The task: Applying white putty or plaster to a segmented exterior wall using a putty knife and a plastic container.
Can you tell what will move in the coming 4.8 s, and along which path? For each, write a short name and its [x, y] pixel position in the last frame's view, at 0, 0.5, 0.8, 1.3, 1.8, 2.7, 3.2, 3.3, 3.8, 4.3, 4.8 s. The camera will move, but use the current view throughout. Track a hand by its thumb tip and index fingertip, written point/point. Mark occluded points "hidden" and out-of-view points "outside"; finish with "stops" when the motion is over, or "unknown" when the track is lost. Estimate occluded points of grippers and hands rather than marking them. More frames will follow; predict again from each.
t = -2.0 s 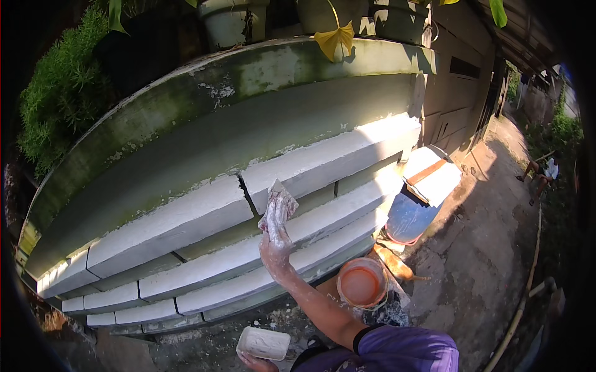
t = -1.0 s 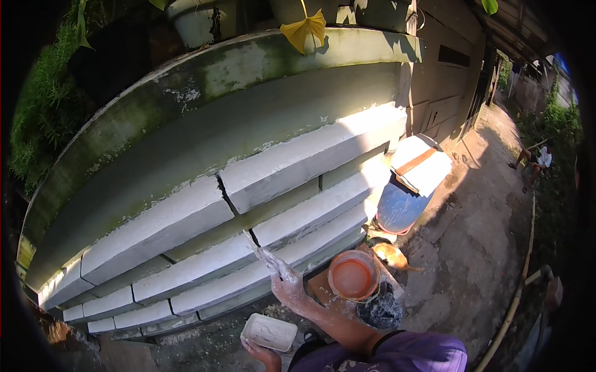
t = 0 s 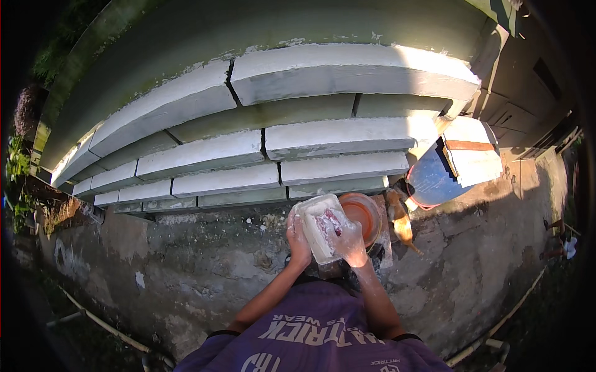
red putty knife coated in plaster: [328, 226] [327, 229] [333, 231] [332, 186] [279, 107] [261, 115] [299, 100] [267, 107] [353, 127] [324, 121] [305, 131]
rectangular plastic container of white putty: [324, 228] [326, 233] [317, 235] [282, 255] [246, 250] [243, 241] [240, 243] [240, 244] [238, 245] stops
left hand: [297, 218]/[299, 207] [300, 227]/[299, 215] [289, 232]/[288, 221] [255, 257]/[254, 247] [218, 252]/[222, 243] [217, 238]/[221, 230] [214, 241]/[219, 234] [215, 242]/[217, 233] [213, 243]/[217, 235] stops
right hand: [327, 225]/[328, 217] [329, 225]/[328, 215] [335, 226]/[332, 216] [338, 198]/[345, 181] [269, 121]/[267, 114] [252, 146]/[250, 132] [283, 118]/[288, 100] [257, 131]/[257, 115] [340, 133]/[357, 128] [310, 137]/[321, 131] [293, 147]/[302, 140]

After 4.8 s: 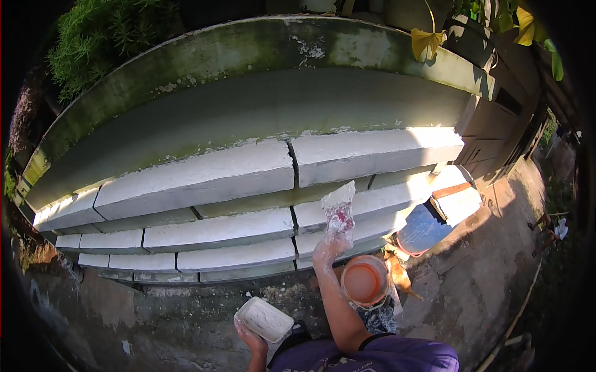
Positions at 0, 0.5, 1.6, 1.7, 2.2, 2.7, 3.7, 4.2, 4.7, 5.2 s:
red putty knife coated in plaster: [339, 206] [365, 192] [360, 201] [351, 191] [338, 202] [328, 208] [336, 183] [354, 173] [358, 185] [345, 210]
rectangular plastic container of white putty: [264, 320] [264, 319] [263, 319] [264, 319] [263, 320] [266, 319] [265, 320] [263, 321] [271, 325] [284, 330]
left hand: [238, 322]/[237, 314] [238, 320]/[238, 311] [238, 322]/[237, 314] [239, 320]/[238, 313] [238, 321]/[237, 314] [241, 320]/[239, 311] [239, 320]/[238, 312] [236, 323]/[235, 315] [246, 328]/[246, 320] [260, 338]/[258, 329]
right hand: [331, 222]/[336, 215] [360, 198]/[367, 192] [358, 219]/[357, 210] [350, 212]/[345, 204] [336, 221]/[329, 212] [330, 223]/[325, 214] [335, 205]/[326, 192] [352, 193]/[345, 182] [350, 209]/[347, 197] [346, 231]/[341, 223]

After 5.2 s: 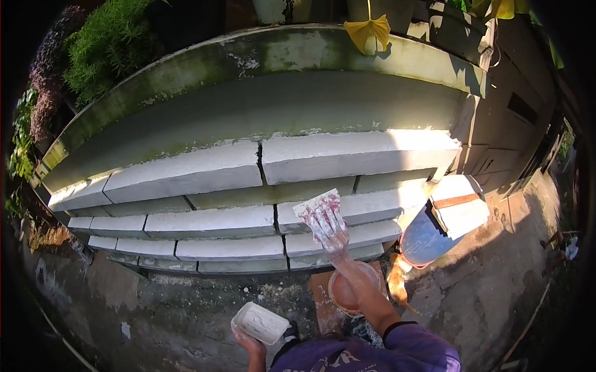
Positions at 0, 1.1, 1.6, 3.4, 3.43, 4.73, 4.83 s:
red putty knife coated in plaster: [319, 210] [307, 216] [296, 212] [307, 209] [308, 207] [290, 208] [296, 185]
right hand: [320, 232]/[314, 222] [309, 232]/[299, 221] [294, 225]/[287, 213] [308, 224]/[300, 212] [309, 221]/[300, 209] [291, 228]/[283, 217] [296, 211]/[287, 199]

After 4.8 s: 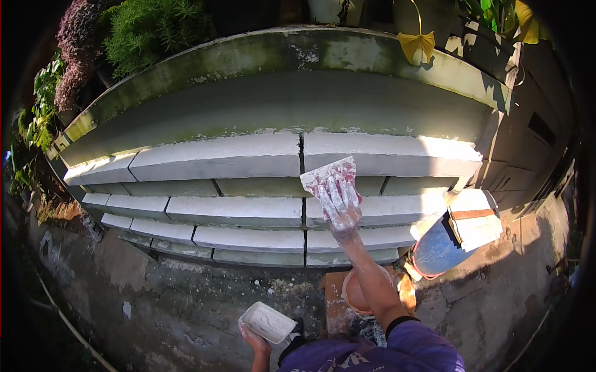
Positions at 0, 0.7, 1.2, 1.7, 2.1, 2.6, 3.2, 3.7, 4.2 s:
red putty knife coated in plaster: [332, 179] [421, 158] [397, 157] [347, 157] [339, 195] [338, 195] [323, 208] [345, 191] [332, 181]
right hand: [328, 204]/[322, 191] [427, 154]/[434, 150] [404, 157]/[414, 144] [354, 155]/[365, 141] [343, 204]/[352, 197] [332, 218]/[329, 201] [318, 222]/[313, 208] [339, 202]/[332, 189] [328, 196]/[320, 179]

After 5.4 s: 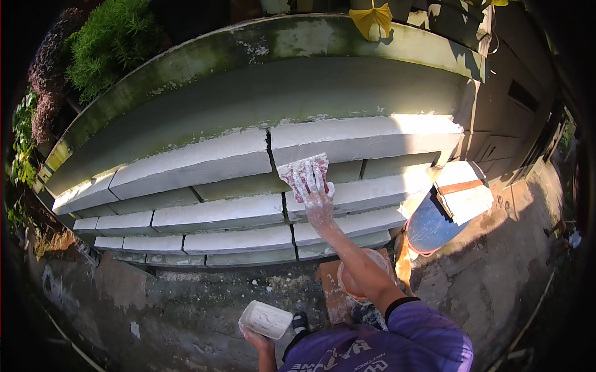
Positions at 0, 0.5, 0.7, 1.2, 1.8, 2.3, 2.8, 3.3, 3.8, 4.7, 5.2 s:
red putty knife coated in plaster: [305, 174] [389, 155] [334, 164] [369, 180] [280, 195] [365, 168] [304, 175] [277, 160] [314, 148] [339, 137] [371, 125]
rectangular plastic container of white putty: [266, 320] [269, 318] [271, 317] [268, 317] [270, 311] [254, 306] [245, 300] [248, 293] [250, 297] [266, 306] [282, 306]
left hand: [241, 326]/[244, 317] [243, 321]/[250, 311] [244, 315]/[252, 305] [246, 309]/[255, 300] [242, 300]/[249, 289] [231, 302]/[236, 292] [221, 297]/[226, 288] [225, 292]/[231, 284] [228, 293]/[233, 285] [239, 305]/[244, 296] [245, 307]/[250, 298]
right hand: [310, 195]/[299, 178] [371, 172]/[388, 150] [323, 181]/[336, 155] [360, 201]/[369, 185] [297, 213]/[299, 196] [356, 183]/[366, 172] [315, 201]/[313, 185] [302, 181]/[290, 162] [342, 152]/[323, 142] [369, 145]/[349, 133] [393, 135]/[380, 125]

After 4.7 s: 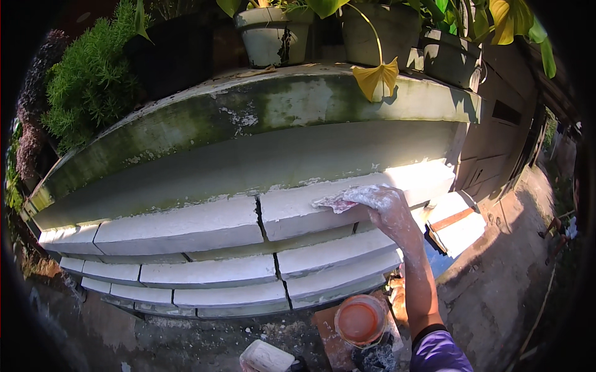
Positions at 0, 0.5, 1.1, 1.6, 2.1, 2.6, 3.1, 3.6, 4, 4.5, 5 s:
red putty knife coated in plaster: [337, 202] [369, 183] [440, 174] [444, 164] [446, 172] [369, 296] [333, 331] [323, 331] [359, 305] [410, 173] [403, 178]
rectangular plastic container of white putty: [266, 358] [283, 358] [298, 363] [303, 363] outside [308, 346] [325, 333] [319, 330] [297, 348] [281, 357] [276, 365]
left hand: [239, 358]/[243, 350] [245, 361]/[249, 351] [262, 363]/[267, 352] [270, 363]/[276, 351] [270, 364]/[276, 351] [281, 353]/[278, 345] [297, 330]/[296, 322] [291, 327]/[291, 319] [269, 347]/[271, 338] [254, 358]/[255, 349] [250, 369]/[250, 361]
right hand: [369, 208]/[348, 198] [391, 191]/[378, 183] [445, 181]/[438, 172] [460, 174]/[456, 163] [459, 180]/[457, 172] [385, 293]/[383, 283] [347, 328]/[344, 319] [336, 332]/[335, 323] [371, 309]/[371, 293] [428, 188]/[425, 182] [425, 185]/[411, 178]

